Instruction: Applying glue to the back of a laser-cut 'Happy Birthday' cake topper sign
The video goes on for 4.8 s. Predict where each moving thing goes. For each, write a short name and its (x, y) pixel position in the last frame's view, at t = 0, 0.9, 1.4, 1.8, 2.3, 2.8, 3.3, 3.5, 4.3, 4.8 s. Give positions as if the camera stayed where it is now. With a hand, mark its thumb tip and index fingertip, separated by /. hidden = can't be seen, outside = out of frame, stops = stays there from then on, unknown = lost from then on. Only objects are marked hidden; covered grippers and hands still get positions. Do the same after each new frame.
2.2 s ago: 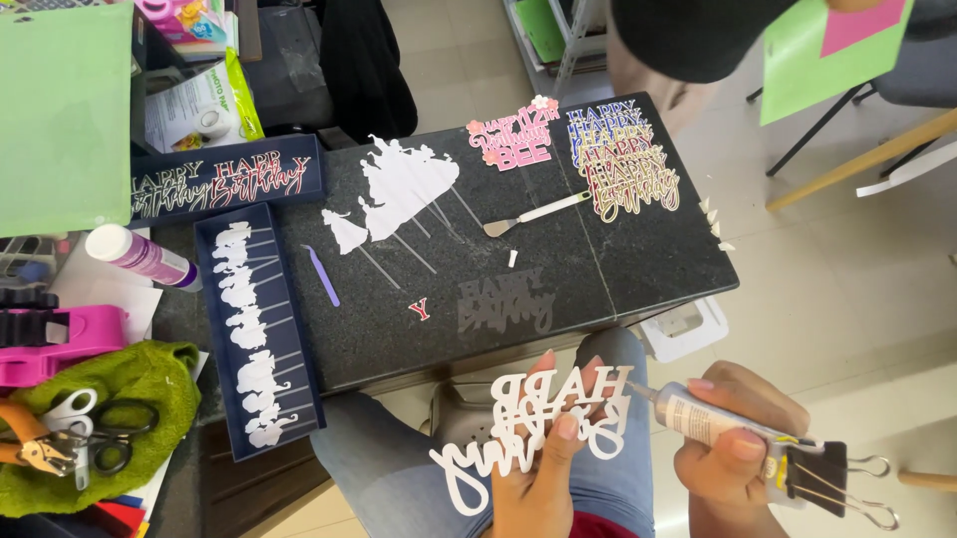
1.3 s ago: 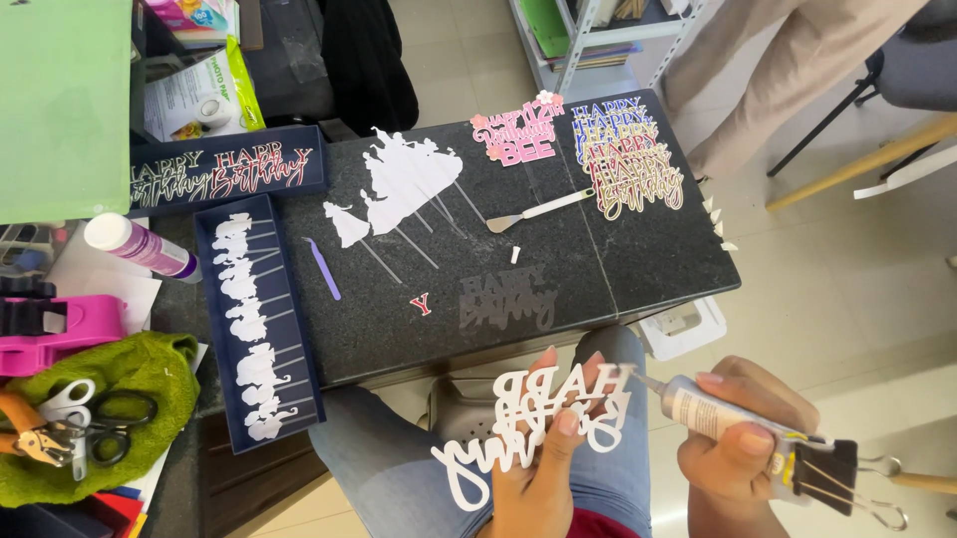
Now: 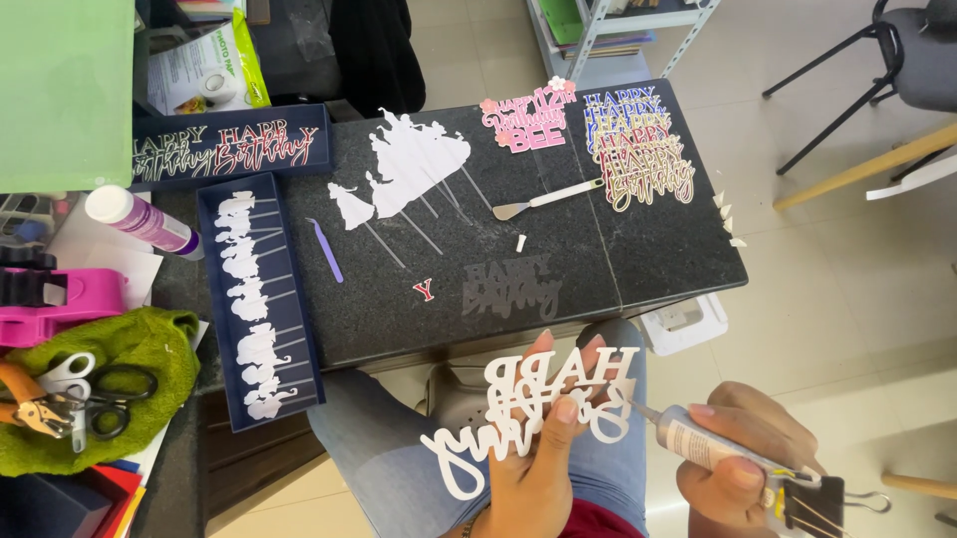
glue tube with binder clip: (724, 456) (716, 476) (735, 460) (720, 453) (710, 460) (685, 475) (678, 495) (681, 496) (709, 487) (690, 480)
left hand: (564, 403)/(546, 339) (559, 400)/(537, 333) (567, 407)/(548, 341) (572, 409)/(557, 342) (565, 406)/(550, 336) (563, 402)/(547, 333) (553, 399)/(536, 326) (551, 398)/(531, 327) (550, 400)/(527, 325) (563, 403)/(548, 331)
right hand: (736, 446)/(698, 411) (733, 467)/(693, 430) (764, 456)/(715, 413) (745, 449)/(703, 407) (729, 466)/(691, 418) (702, 479)/(667, 431) (693, 493)/(663, 443) (697, 493)/(667, 446) (731, 480)/(696, 438) (708, 479)/(675, 433)

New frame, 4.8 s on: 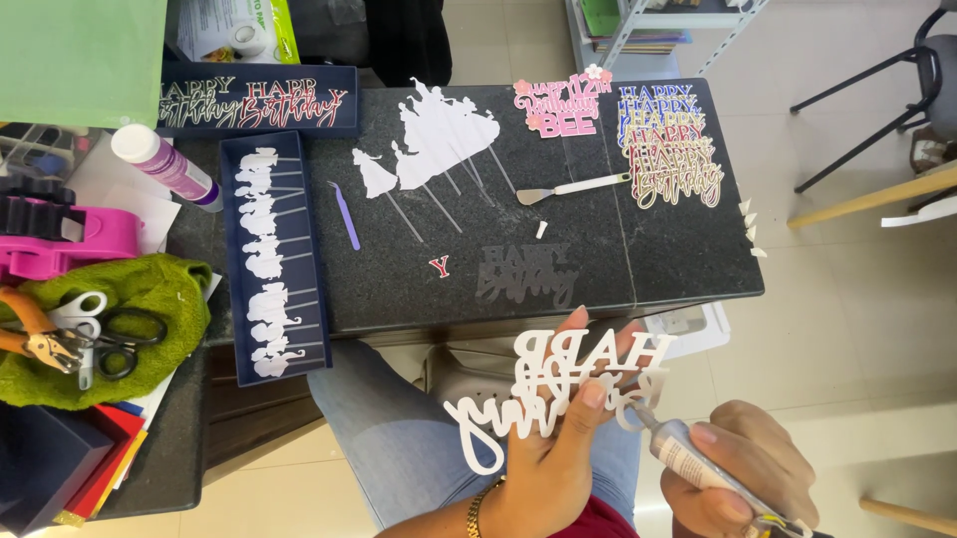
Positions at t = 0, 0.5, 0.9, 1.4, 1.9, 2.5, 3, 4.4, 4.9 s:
white Happy Birthday cutout sign: (558, 390) (567, 392) (566, 392) (574, 394) (572, 389) (572, 393) (575, 396) (501, 351) (545, 394)
glue tube with binder clip: (712, 477) (702, 466) (689, 471) (697, 455) (699, 456) (736, 445) (742, 438) (671, 362) (661, 440)
left hand: (591, 387)/(580, 315) (588, 395)/(591, 321) (583, 391)/(590, 322) (589, 395)/(608, 330) (588, 388)/(610, 330) (591, 393)/(615, 333) (595, 396)/(619, 341) (497, 349)/(505, 316) (547, 398)/(565, 355)
right hand: (732, 477)/(698, 430) (719, 472)/(689, 424) (711, 488)/(679, 432) (717, 469)/(684, 411) (723, 460)/(687, 412) (773, 454)/(728, 406) (788, 457)/(749, 401) (688, 352)/(672, 342) (660, 420)/(646, 394)

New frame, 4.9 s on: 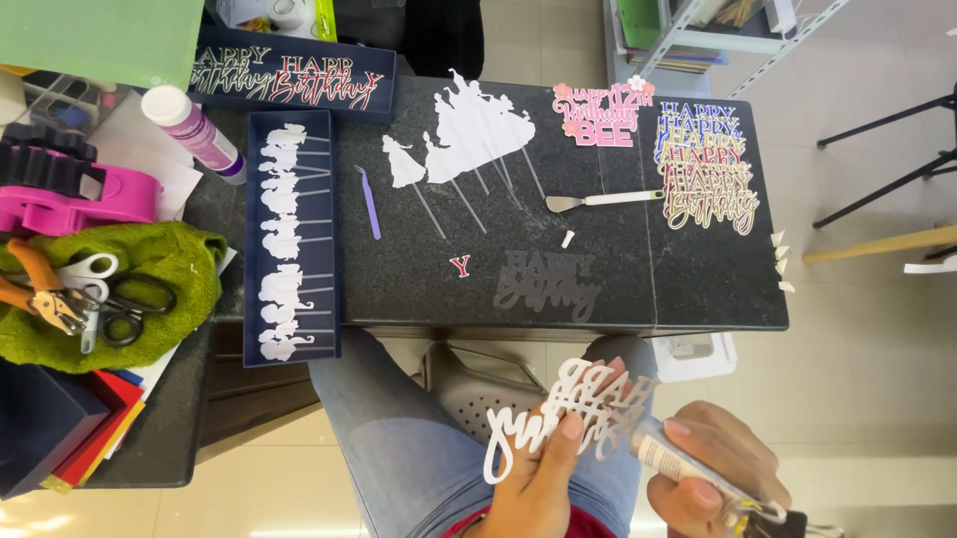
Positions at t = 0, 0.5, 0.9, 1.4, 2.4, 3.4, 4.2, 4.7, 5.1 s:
white Happy Birthday cutout sign: (571, 412) (582, 427) (586, 431) (590, 432) (583, 428) (585, 424) (591, 421) (594, 407) (596, 405)
glue tube with binder clip: (694, 477) (704, 485) (727, 480) (741, 474) (723, 490) (706, 500) (714, 491) (698, 504) (687, 511)
left hand: (574, 418)/(594, 373) (585, 434)/(609, 385) (588, 439)/(608, 390) (597, 439)/(615, 393) (589, 436)/(613, 385) (588, 433)/(617, 380) (602, 430)/(634, 379) (599, 418)/(633, 366) (598, 413)/(627, 360)
right hand: (695, 456)/(679, 425) (713, 468)/(689, 434) (744, 452)/(713, 430) (778, 453)/(731, 447) (728, 458)/(703, 455) (721, 488)/(694, 451) (721, 463)/(699, 447) (711, 478)/(685, 462) (703, 484)/(680, 465)

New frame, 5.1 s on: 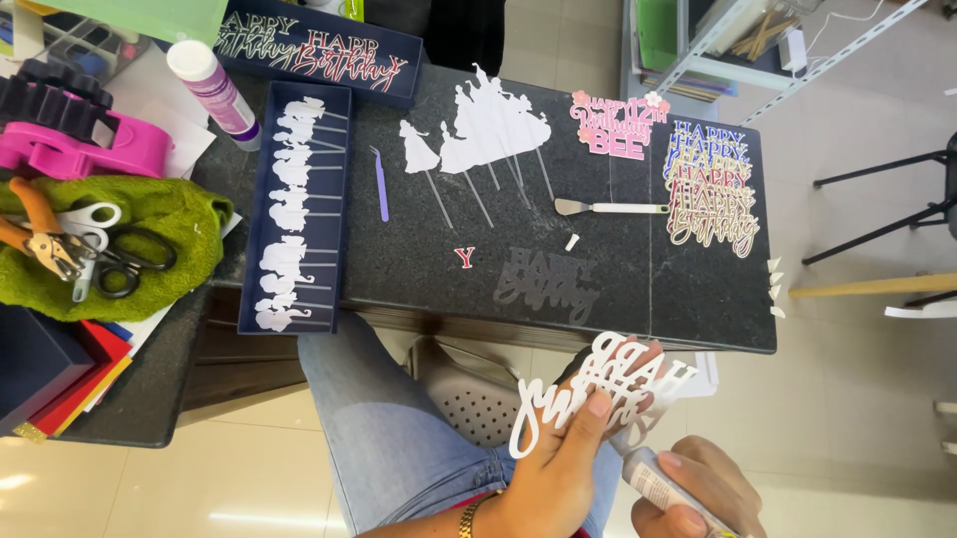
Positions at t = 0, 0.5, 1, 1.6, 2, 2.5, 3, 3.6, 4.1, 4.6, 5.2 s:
glue tube with binder clip: (676, 501) (696, 499) (721, 495) (690, 484) (696, 483) (686, 487) (678, 500) (678, 501) (688, 487) (691, 477) (722, 470)
left hand: (602, 395)/(632, 349) (603, 395)/(639, 352) (599, 395)/(624, 344) (599, 404)/(634, 365) (598, 400)/(636, 369) (599, 401)/(638, 368) (596, 393)/(634, 353) (591, 388)/(628, 339) (592, 392)/(626, 347) (598, 401)/(646, 373) (607, 407)/(655, 371)
right hand: (694, 476)/(672, 457) (715, 482)/(686, 466) (721, 469)/(739, 485) (715, 459)/(677, 470) (721, 461)/(682, 473) (706, 462)/(673, 453) (691, 491)/(665, 454) (696, 489)/(666, 457) (690, 468)/(661, 453) (712, 461)/(680, 432) (747, 475)/(718, 429)

